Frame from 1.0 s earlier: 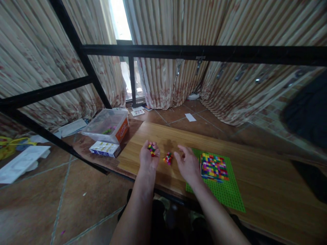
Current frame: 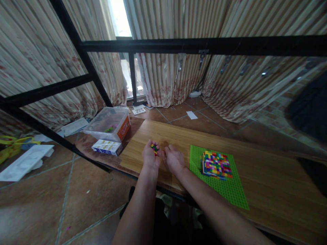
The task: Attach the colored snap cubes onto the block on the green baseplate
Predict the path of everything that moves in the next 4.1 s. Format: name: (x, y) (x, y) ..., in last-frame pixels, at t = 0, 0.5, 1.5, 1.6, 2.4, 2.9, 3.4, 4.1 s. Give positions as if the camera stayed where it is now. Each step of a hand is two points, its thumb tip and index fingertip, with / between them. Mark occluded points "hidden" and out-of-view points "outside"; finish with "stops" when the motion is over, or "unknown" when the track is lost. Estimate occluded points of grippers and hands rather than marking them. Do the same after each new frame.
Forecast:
handful of colored snap cubes: (155, 148) (157, 149) (160, 150) (160, 151) (156, 149) (153, 147) (148, 145) (154, 143)
right hand: (163, 152)/(165, 154) (164, 151)/(166, 153) (167, 143)/(168, 151) (167, 142)/(171, 150) (170, 131)/(163, 140) (174, 142)/(172, 145) (171, 162)/(167, 163) (173, 165)/(168, 166)

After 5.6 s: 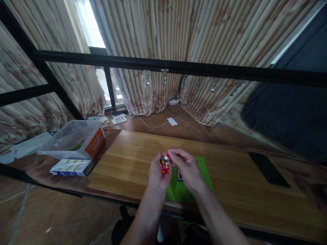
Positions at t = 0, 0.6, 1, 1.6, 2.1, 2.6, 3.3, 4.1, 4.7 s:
handful of colored snap cubes: (165, 163) (181, 164) (184, 161) (182, 163) (172, 161) (171, 158) (162, 156) (176, 160) (181, 160)
left hand: (164, 154)/(167, 155) (186, 150)/(183, 159) (187, 148)/(187, 159) (185, 148)/(184, 160) (171, 152)/(172, 151) (168, 150)/(169, 146) (164, 149)/(165, 145) (175, 147)/(177, 156) (182, 147)/(182, 155)
right hand: (170, 154)/(168, 152) (183, 151)/(180, 153) (194, 149)/(193, 148) (184, 152)/(183, 157) (190, 146)/(190, 147) (181, 146)/(176, 145) (165, 156)/(162, 156) (180, 154)/(177, 152) (181, 150)/(179, 153)

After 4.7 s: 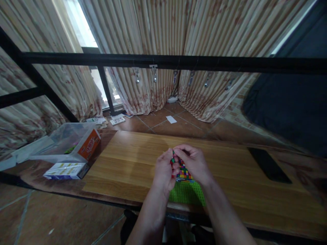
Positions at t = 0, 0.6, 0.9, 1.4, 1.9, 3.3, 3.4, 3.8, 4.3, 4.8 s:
handful of colored snap cubes: (173, 161) (164, 159) (164, 158) (164, 158) (165, 158) (176, 162) (176, 162) (164, 159) (164, 160) (166, 162)
left hand: (175, 147)/(175, 155) (162, 148)/(166, 152) (162, 148)/(167, 151) (162, 148)/(166, 151) (163, 148)/(168, 152) (180, 149)/(179, 157) (178, 148)/(179, 156) (163, 147)/(168, 151) stops
right hand: (174, 150)/(172, 152) (190, 153)/(187, 152) (186, 155)/(181, 154) (182, 156)/(177, 156) (181, 157)/(177, 156) (179, 152)/(175, 154) (183, 150)/(179, 151) (187, 154)/(184, 155) (184, 155)/(182, 157) (183, 156)/(181, 158)

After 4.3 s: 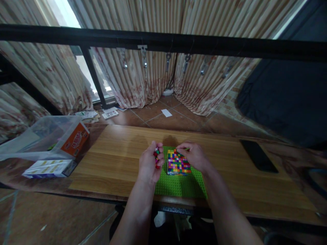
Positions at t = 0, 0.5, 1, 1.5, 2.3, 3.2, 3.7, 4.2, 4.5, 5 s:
handful of colored snap cubes: (156, 155) (158, 156) (160, 156) (164, 157) (165, 157) (155, 154) (154, 154) (162, 156) (162, 155) (158, 154)
left hand: (155, 143)/(161, 146) (156, 143)/(162, 146) (156, 144)/(165, 146) (161, 143)/(166, 149) (164, 145)/(169, 149) (155, 144)/(159, 146) (152, 143)/(160, 144) (162, 146)/(164, 150) (165, 147)/(167, 150) (160, 145)/(162, 145)
right hand: (178, 149)/(175, 151) (177, 150)/(174, 152) (179, 148)/(175, 149) (170, 154)/(164, 149) (175, 144)/(173, 145) (188, 142)/(186, 142) (174, 144)/(170, 143) (164, 150)/(159, 151) (167, 149)/(165, 151) (182, 148)/(181, 150)

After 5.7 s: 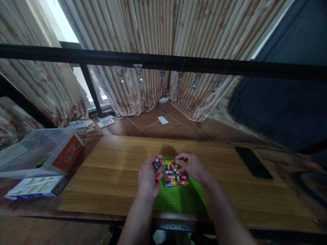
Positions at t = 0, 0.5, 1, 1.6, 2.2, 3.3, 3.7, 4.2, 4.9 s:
handful of colored snap cubes: (156, 167) (159, 167) (165, 169) (164, 170) (170, 172) (160, 166) (159, 165) (160, 166) (166, 168)
left hand: (158, 157)/(161, 158) (160, 157)/(163, 158) (164, 156)/(170, 161) (163, 156)/(167, 161) (175, 159)/(172, 165) (164, 154)/(164, 159) (163, 153)/(162, 159) (164, 154)/(163, 160) (171, 156)/(170, 161)
right hand: (177, 161)/(175, 163) (176, 162)/(174, 163) (173, 161)/(168, 160) (167, 168)/(166, 172) (174, 159)/(172, 159) (179, 161)/(177, 162) (177, 162)/(176, 163) (176, 161)/(176, 163) (185, 154)/(181, 154)

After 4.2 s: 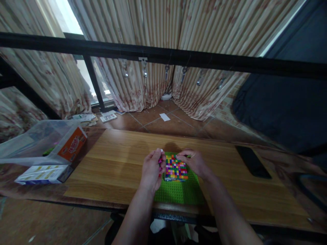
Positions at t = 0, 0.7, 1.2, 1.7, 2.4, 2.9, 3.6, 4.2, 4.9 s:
handful of colored snap cubes: (160, 160) (166, 162) (172, 167) (161, 163) (161, 163) (163, 163) (166, 165) (166, 164) (162, 163)
left hand: (165, 148)/(164, 154) (171, 151)/(170, 156) (179, 154)/(176, 161) (165, 148)/(165, 153) (166, 148)/(166, 153) (167, 149)/(168, 154) (164, 148)/(170, 157) (166, 151)/(171, 157) (164, 148)/(168, 155)
right hand: (176, 157)/(176, 159) (185, 150)/(181, 149) (176, 154)/(174, 157) (183, 155)/(181, 157) (180, 156)/(178, 158) (180, 156)/(178, 158) (170, 159)/(166, 157) (179, 150)/(177, 149) (185, 157)/(179, 153)

